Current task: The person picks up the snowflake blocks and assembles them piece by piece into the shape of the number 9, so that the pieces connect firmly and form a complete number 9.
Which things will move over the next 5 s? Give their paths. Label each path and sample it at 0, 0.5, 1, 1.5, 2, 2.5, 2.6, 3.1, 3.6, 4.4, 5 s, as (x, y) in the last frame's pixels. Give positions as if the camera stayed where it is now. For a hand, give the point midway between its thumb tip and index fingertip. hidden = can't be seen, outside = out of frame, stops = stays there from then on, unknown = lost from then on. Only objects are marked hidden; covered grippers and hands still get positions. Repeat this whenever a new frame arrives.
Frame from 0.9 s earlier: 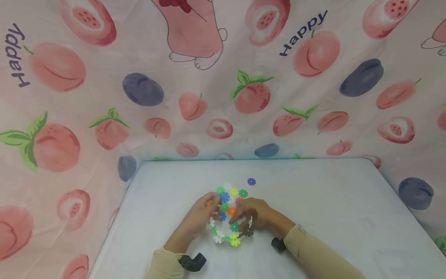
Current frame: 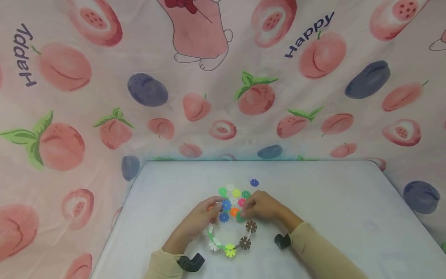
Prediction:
multicolored snowflake block ring: (231, 229) (233, 228) (235, 229) (236, 228) (236, 225) (237, 230) (237, 230) (238, 232) stops
green snowflake block: (240, 217) (240, 206) (240, 209) (239, 207) (239, 206) (235, 209) (234, 209) stops
left hand: (225, 202) (229, 202) (231, 203) (232, 201) (230, 199) (230, 207) (230, 208) (226, 209) (227, 210) stops
right hand: (244, 215) (242, 207) (242, 212) (241, 210) (240, 209) (239, 212) (238, 212) (248, 199) (248, 201) stops

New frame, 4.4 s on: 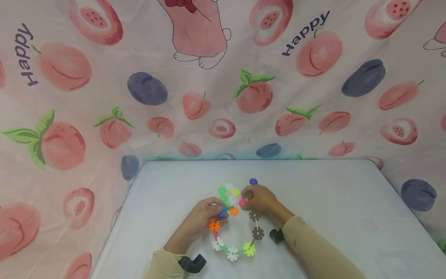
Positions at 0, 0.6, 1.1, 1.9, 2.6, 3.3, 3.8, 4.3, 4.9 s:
multicolored snowflake block ring: (236, 232) (235, 231) (236, 230) (235, 231) (235, 233) (231, 227) (231, 227) (234, 226) (230, 220)
pink snowflake block: (243, 203) (242, 202) (240, 205) (238, 208) (238, 210) (234, 204) (233, 204) (228, 200) (224, 199)
right hand: (244, 203) (243, 200) (240, 201) (239, 204) (239, 205) (244, 200) (248, 191) stops

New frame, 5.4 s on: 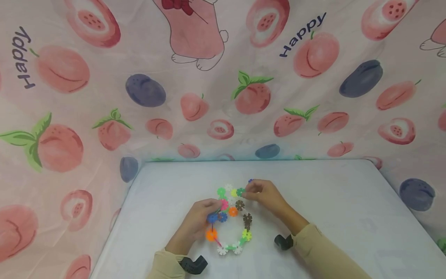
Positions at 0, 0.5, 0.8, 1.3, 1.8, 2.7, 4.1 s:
green snowflake block: (240, 191) (236, 200) (234, 202) (233, 204) (234, 205) (231, 202) (233, 207)
right hand: (244, 194) (240, 200) (239, 202) (237, 204) (237, 207) (245, 203) (242, 206)

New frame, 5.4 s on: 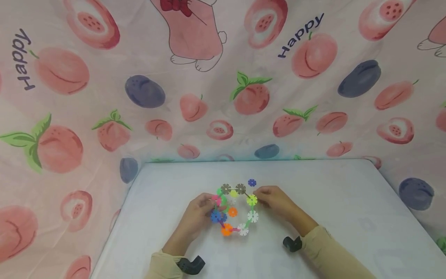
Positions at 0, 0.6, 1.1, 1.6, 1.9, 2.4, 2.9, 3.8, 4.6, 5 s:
multicolored snowflake block ring: (234, 209) (233, 200) (223, 193) (219, 192) (215, 191) (209, 186) (210, 184) (209, 184) (209, 186) (206, 186)
pink snowflake block: (217, 200) (215, 200) (210, 200) (210, 199) (211, 202) (215, 194) (219, 196) (223, 199) (225, 203) (224, 199)
green snowflake block: (220, 194) (217, 193) (210, 191) (207, 191) (206, 195) (207, 189) (211, 191) (216, 196) (218, 202) (217, 200)
dark blue snowflake block: (252, 183) (252, 182) (250, 185) (251, 189) (250, 191) (241, 196) (234, 200) (230, 196) (231, 195) (230, 189)
left hand: (218, 200) (216, 201) (215, 197) (218, 197) (222, 203) (222, 195) stops
right hand: (255, 196) (255, 184) (254, 186) (253, 189) (253, 192) (244, 196) (238, 200) (234, 199) (234, 197) (232, 193)

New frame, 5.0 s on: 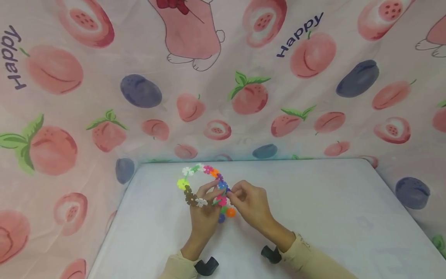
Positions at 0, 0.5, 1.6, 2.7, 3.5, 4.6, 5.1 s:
multicolored snowflake block ring: (203, 187) (207, 190) (207, 193) (202, 206) (200, 209) (203, 210) (204, 211)
orange snowflake block: (231, 212) (231, 212) (231, 212) (231, 212) (231, 212) (236, 198) (234, 197)
left hand: (223, 195) (226, 196) (225, 188) (217, 187) (215, 186) (218, 187) (219, 187)
right hand: (231, 194) (233, 194) (234, 196) (235, 192) (233, 211) (237, 195) (236, 195)

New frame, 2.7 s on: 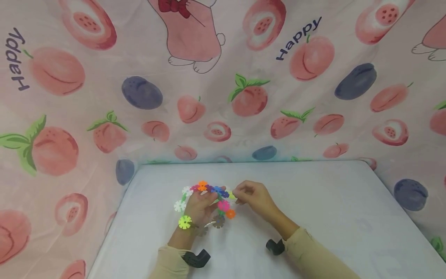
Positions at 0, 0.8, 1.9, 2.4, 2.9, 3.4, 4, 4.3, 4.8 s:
multicolored snowflake block ring: (201, 207) (200, 210) (203, 211) (204, 212) (208, 214) (208, 215) (198, 213) stops
orange snowflake block: (231, 214) (230, 214) (235, 199) (234, 198) (234, 197) (234, 199) (226, 197) stops
right hand: (234, 193) (232, 213) (236, 196) (235, 197) (237, 196) (237, 198) (235, 196) (233, 199) (231, 202)

